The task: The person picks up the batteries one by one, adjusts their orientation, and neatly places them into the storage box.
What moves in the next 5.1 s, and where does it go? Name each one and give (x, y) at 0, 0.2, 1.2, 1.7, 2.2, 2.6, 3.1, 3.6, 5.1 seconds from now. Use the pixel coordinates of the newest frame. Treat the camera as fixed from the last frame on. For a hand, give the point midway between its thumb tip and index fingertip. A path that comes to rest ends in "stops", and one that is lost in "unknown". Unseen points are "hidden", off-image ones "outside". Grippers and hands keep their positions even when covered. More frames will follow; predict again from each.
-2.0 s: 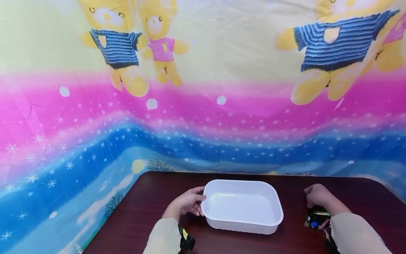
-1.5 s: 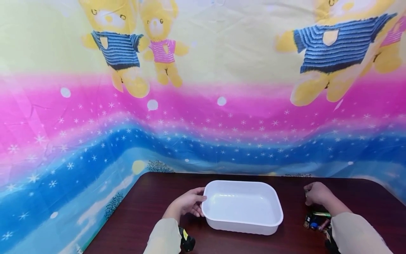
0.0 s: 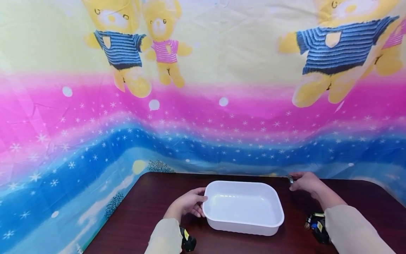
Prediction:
dark green battery: (291, 180) (288, 177) (272, 173) (265, 170) (260, 170) (253, 171) (242, 176) (230, 185) (217, 199)
right hand: (292, 182) (289, 180) (272, 175) (266, 173) (260, 171) (254, 171) (244, 176) (232, 186) (219, 203)

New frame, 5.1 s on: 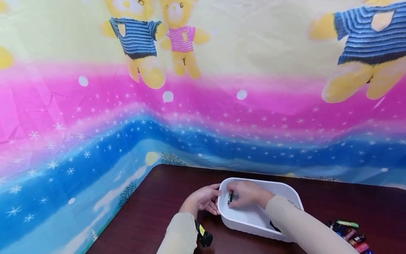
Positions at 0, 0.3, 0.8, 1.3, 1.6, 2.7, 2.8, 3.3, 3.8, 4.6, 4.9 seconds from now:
bright green and yellow battery: (348, 224) (348, 224) (348, 224) (348, 224) (348, 224) (348, 224) (348, 224) (351, 227) (352, 221) (346, 217) (346, 216)
right hand: (232, 202) (231, 202) (230, 194) (245, 181) (261, 176) (331, 201) (341, 210) (351, 225) (347, 218) stops

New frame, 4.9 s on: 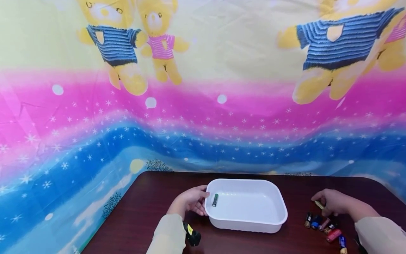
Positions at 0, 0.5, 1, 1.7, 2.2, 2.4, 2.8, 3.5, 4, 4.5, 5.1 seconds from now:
bright green and yellow battery: (320, 205) (322, 206) (320, 202) (312, 191) (305, 184) (301, 183) (293, 179) (279, 171) (270, 170) (261, 169) (256, 168)
right hand: (321, 209) (324, 210) (324, 205) (314, 193) (306, 186) (303, 184) (295, 180) (280, 172) (271, 169) (263, 169) (259, 168)

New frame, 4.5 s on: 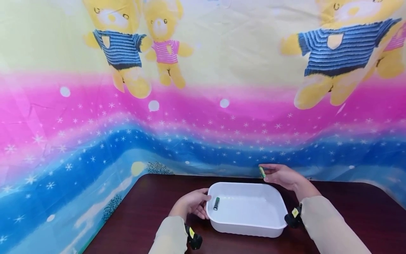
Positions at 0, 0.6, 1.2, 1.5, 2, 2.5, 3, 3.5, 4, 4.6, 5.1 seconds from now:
bright green and yellow battery: (263, 172) (257, 171) (250, 178) (245, 181) (236, 188) (234, 192) (232, 194) (229, 196) (224, 199) stops
right hand: (264, 173) (260, 171) (252, 179) (247, 181) (239, 189) (236, 193) (234, 195) (231, 197) (226, 201) stops

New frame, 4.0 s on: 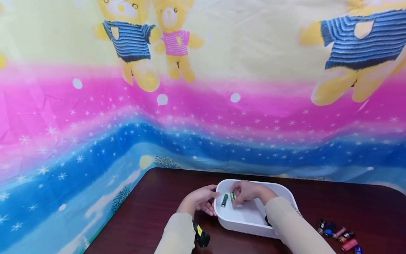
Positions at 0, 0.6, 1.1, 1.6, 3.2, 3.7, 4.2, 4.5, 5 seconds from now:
black battery with copper end: (321, 226) (321, 226) (321, 226) (321, 226) (321, 226) (324, 225) (321, 221) (320, 218) (315, 211)
right hand: (234, 200) (232, 202) (232, 201) (234, 200) (314, 198) (326, 225) unknown

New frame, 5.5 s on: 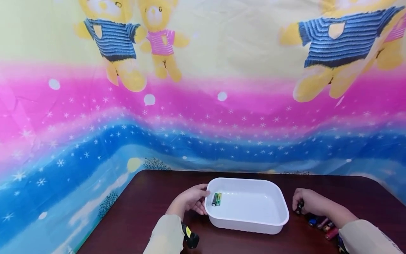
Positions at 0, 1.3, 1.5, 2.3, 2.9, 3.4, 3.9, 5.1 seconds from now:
black battery with copper end: (299, 207) (298, 202) (298, 201) (286, 183) (278, 176) (271, 174) (266, 172) (253, 168)

